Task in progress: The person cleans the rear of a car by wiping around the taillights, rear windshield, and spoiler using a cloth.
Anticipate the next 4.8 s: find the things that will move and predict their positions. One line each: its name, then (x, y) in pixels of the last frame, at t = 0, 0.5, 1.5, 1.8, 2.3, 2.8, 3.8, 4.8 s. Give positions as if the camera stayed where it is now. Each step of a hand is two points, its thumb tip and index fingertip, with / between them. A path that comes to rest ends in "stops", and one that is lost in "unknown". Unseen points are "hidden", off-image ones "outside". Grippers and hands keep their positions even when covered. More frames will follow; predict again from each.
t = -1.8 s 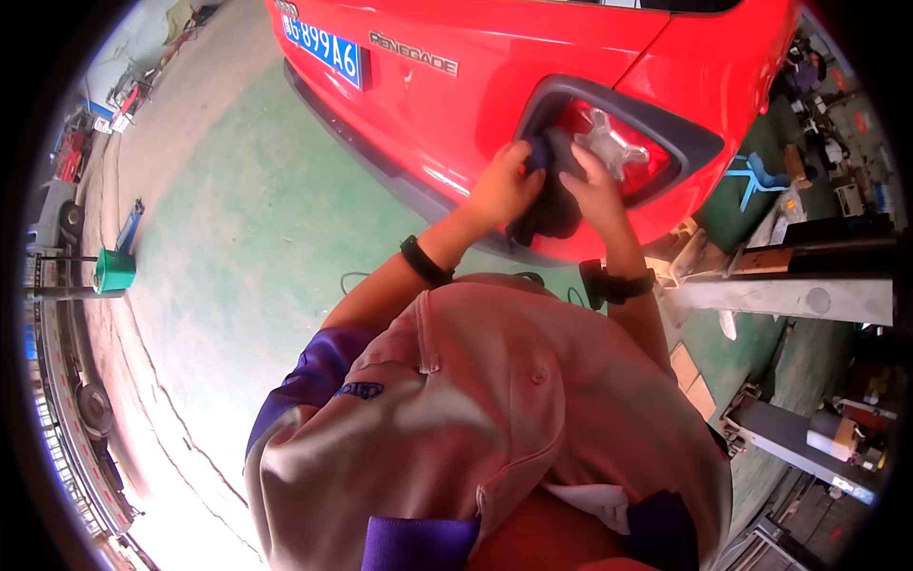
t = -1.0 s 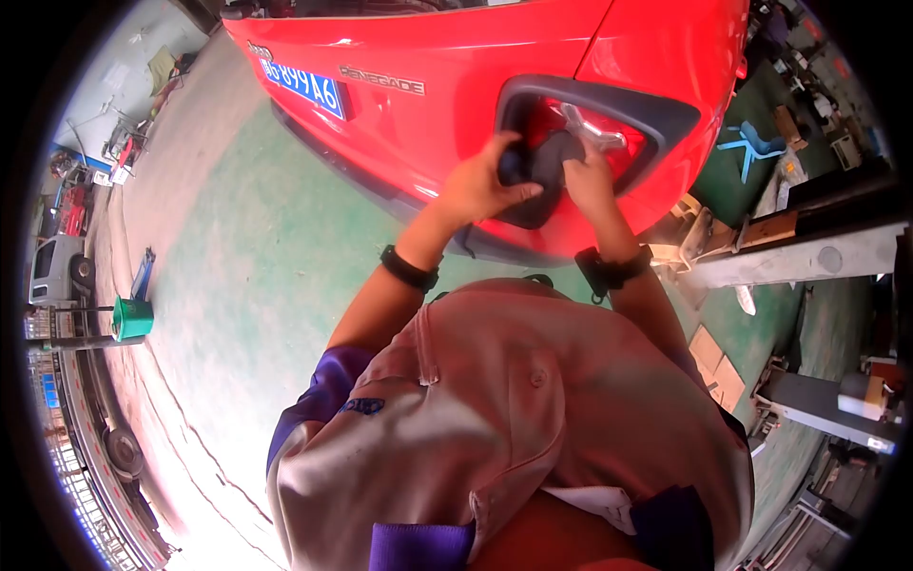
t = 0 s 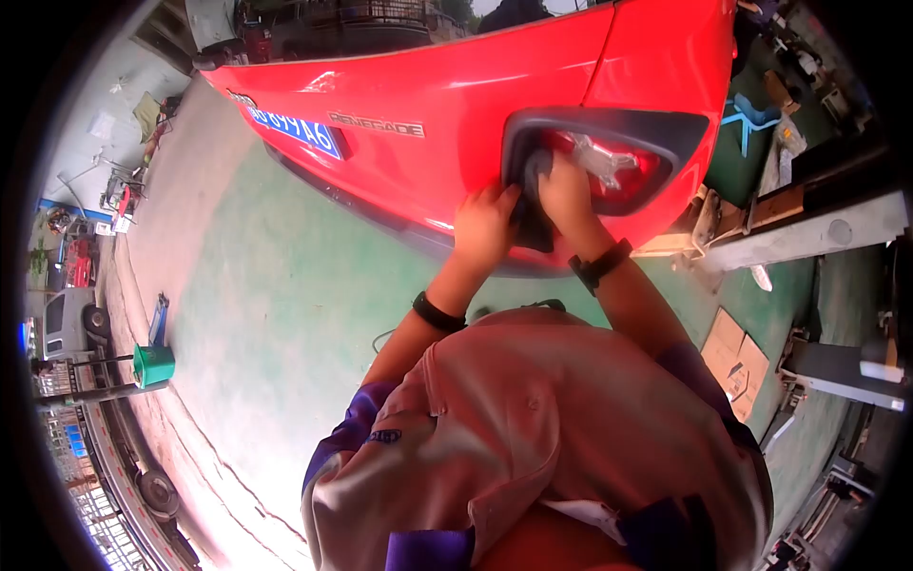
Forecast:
dark gray-blue cleaning cloth: (531, 200) (531, 214) (530, 236) (548, 243) (614, 244) (682, 257) (628, 194) (772, 225)
left hand: (511, 219)/(513, 187) (515, 235)/(515, 215) (524, 246)/(514, 224) (507, 259)/(506, 234) (563, 235)/(546, 213) (614, 218)/(623, 201) (573, 184)/(592, 173) (758, 116)/(762, 128)
right hand: (536, 173)/(546, 163) (536, 194)/(542, 179) (544, 217)/(547, 191) (584, 230)/(590, 207) (682, 242)/(679, 230) (744, 235)/(728, 236) (667, 190)/(691, 159) (805, 267)/(811, 267)

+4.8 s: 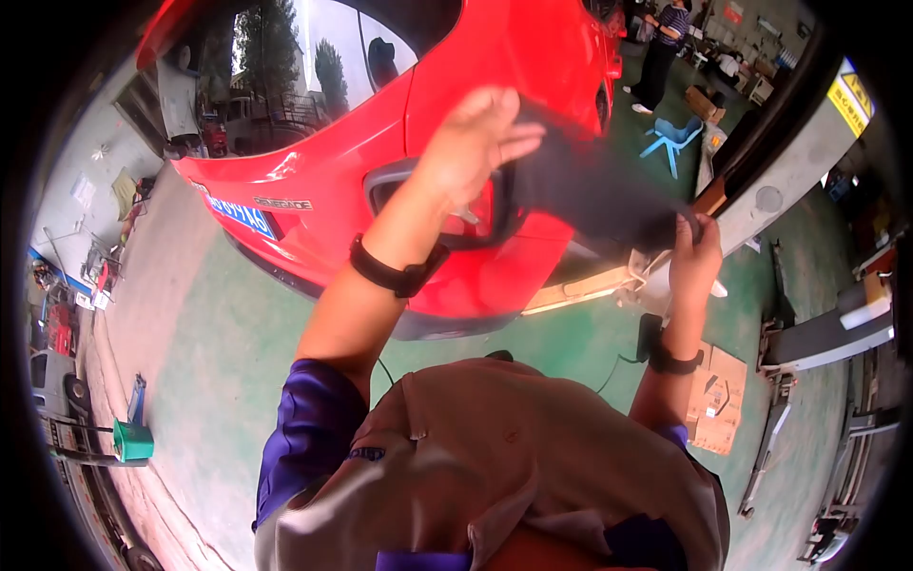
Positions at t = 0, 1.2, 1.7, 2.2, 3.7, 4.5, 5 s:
dark gray-blue cleaning cloth: (596, 186) (492, 151) (502, 182) (483, 178) (491, 167) (513, 144) (496, 155)
left hand: (505, 93)/(521, 101) (380, 88)/(393, 85) (422, 205)/(421, 165) (381, 178)/(398, 157) (475, 191)/(477, 152) (530, 172)/(547, 154) (490, 185)/(490, 150)
right hand: (681, 219)/(690, 217) (603, 128)/(599, 135) (592, 122)/(582, 118) (574, 184)/(559, 141) (521, 144)/(536, 132) (541, 178)/(551, 168) (536, 159)/(551, 143)

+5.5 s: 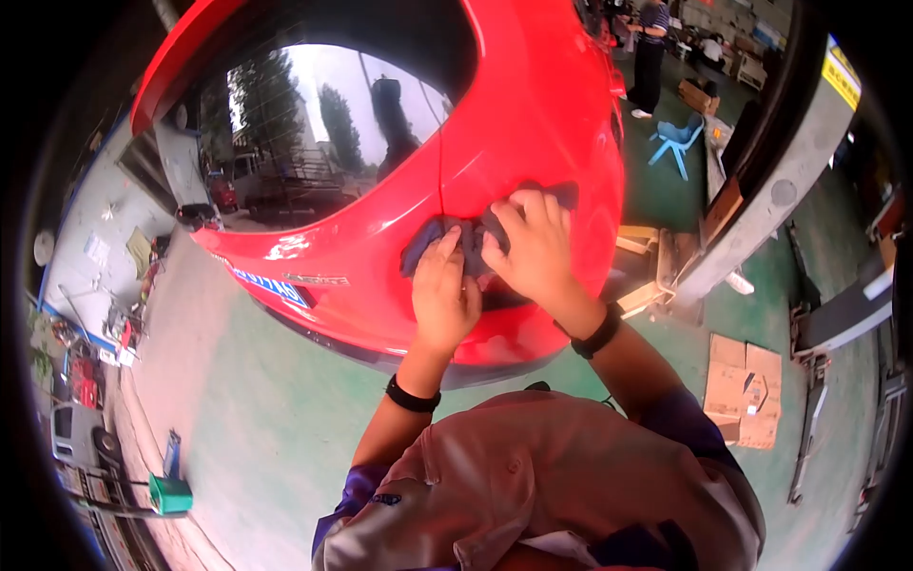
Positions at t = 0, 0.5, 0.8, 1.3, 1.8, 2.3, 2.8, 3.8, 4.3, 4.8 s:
dark gray-blue cleaning cloth: (474, 243) (519, 223) (546, 199) (566, 219) (543, 216) (538, 218) (531, 215) (548, 211) (547, 215) (533, 226)
left hand: (462, 273)/(459, 251) (530, 257)/(515, 217) (570, 244)/(565, 203) (566, 229)/(564, 212) (569, 260)/(547, 218) (554, 243)/(549, 223) (559, 255)/(551, 225) (586, 237)/(579, 209) (574, 249)/(565, 233) (572, 241)/(564, 227)
right hand: (491, 239)/(498, 213) (535, 205)/(537, 185) (580, 189)/(579, 173) (598, 211)/(590, 214) (556, 185)/(559, 159) (576, 186)/(582, 171) (553, 195)/(541, 173) (573, 180)/(580, 164) (571, 179)/(576, 168) (540, 188)/(541, 180)

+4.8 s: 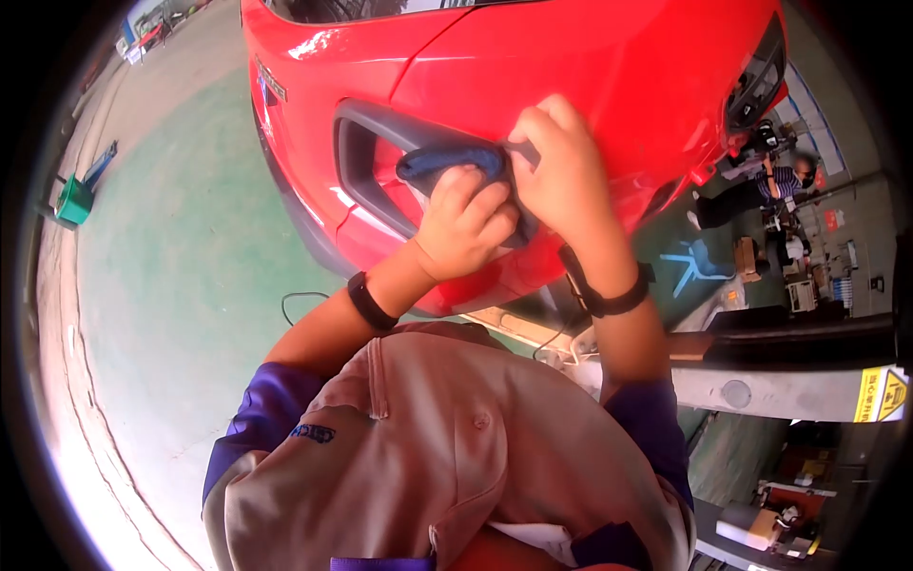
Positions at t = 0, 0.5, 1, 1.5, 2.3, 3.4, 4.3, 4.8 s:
dark gray-blue cleaning cloth: (478, 178) (501, 187) (498, 199) (501, 183) (473, 262) (510, 229) (417, 166) (412, 155)
left hand: (507, 232)/(509, 210) (507, 243)/(514, 215) (502, 252)/(519, 229) (513, 222)/(530, 200) (468, 293)/(482, 285) (480, 246)/(507, 239) (412, 160)/(402, 143) (379, 151)/(368, 141)
right hand: (522, 149)/(527, 140) (564, 178)/(586, 177) (537, 242)/(553, 234) (565, 192)/(573, 183) (515, 276)/(512, 273) (545, 225)/(559, 212) (458, 166)/(462, 142) (444, 192)/(463, 148)

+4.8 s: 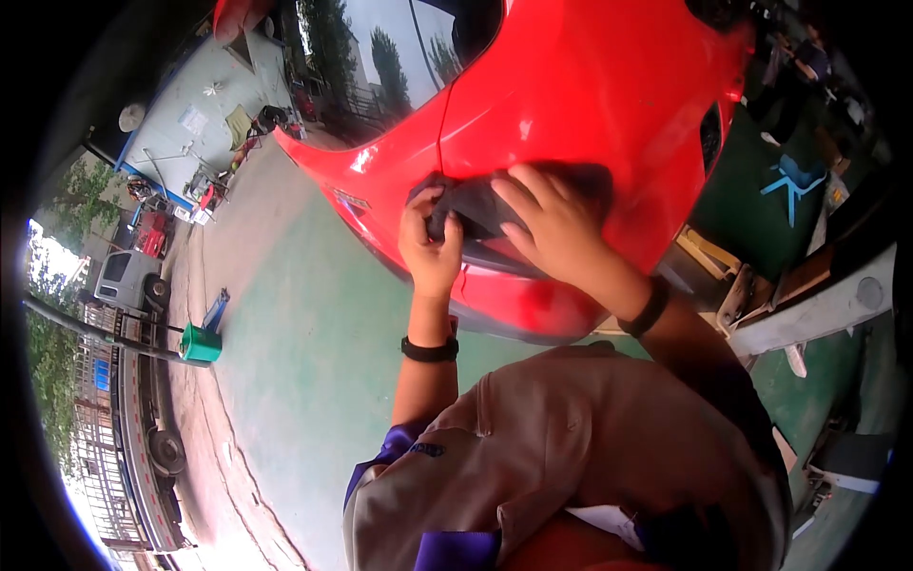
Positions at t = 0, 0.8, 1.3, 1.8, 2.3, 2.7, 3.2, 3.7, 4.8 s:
dark gray-blue cleaning cloth: (476, 208) (468, 209) (436, 210) (431, 234) (460, 205) (538, 207) (554, 227) (546, 282) (560, 282)
left hand: (453, 216)/(441, 212) (499, 227)/(476, 190) (429, 223)/(404, 195) (427, 236)/(418, 235) (452, 203)/(433, 196) (537, 208)/(528, 183) (581, 254)/(587, 238) (557, 310)/(564, 297) (551, 302)/(557, 285)
right hand: (512, 224)/(505, 186) (515, 219)/(494, 185) (447, 216)/(434, 194) (420, 228)/(409, 219) (488, 213)/(483, 191) (564, 213)/(572, 191) (582, 244)/(597, 229) (581, 295)/(574, 279) (582, 278)/(571, 262)

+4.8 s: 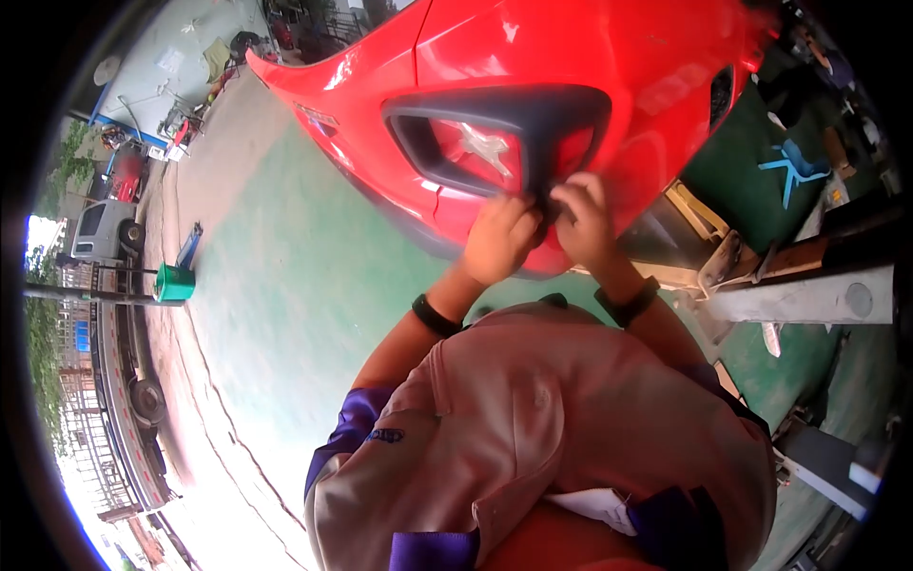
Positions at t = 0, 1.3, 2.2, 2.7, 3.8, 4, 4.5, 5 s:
dark gray-blue cleaning cloth: (541, 211) (504, 228) (382, 198) (441, 182) (460, 163) (476, 174) (494, 156) (505, 195)
left hand: (529, 232)/(537, 214) (486, 236)/(492, 223) (381, 205)/(373, 192) (435, 202)/(429, 177) (461, 179)/(456, 155) (472, 193)/(472, 167) (499, 168)/(487, 138) (505, 211)/(501, 184)
right hand: (566, 211)/(555, 191) (526, 244)/(515, 235) (405, 197)/(386, 182) (459, 197)/(446, 170) (474, 185)/(462, 162) (493, 204)/(485, 179) (508, 178)/(495, 148) (514, 217)/(507, 190)

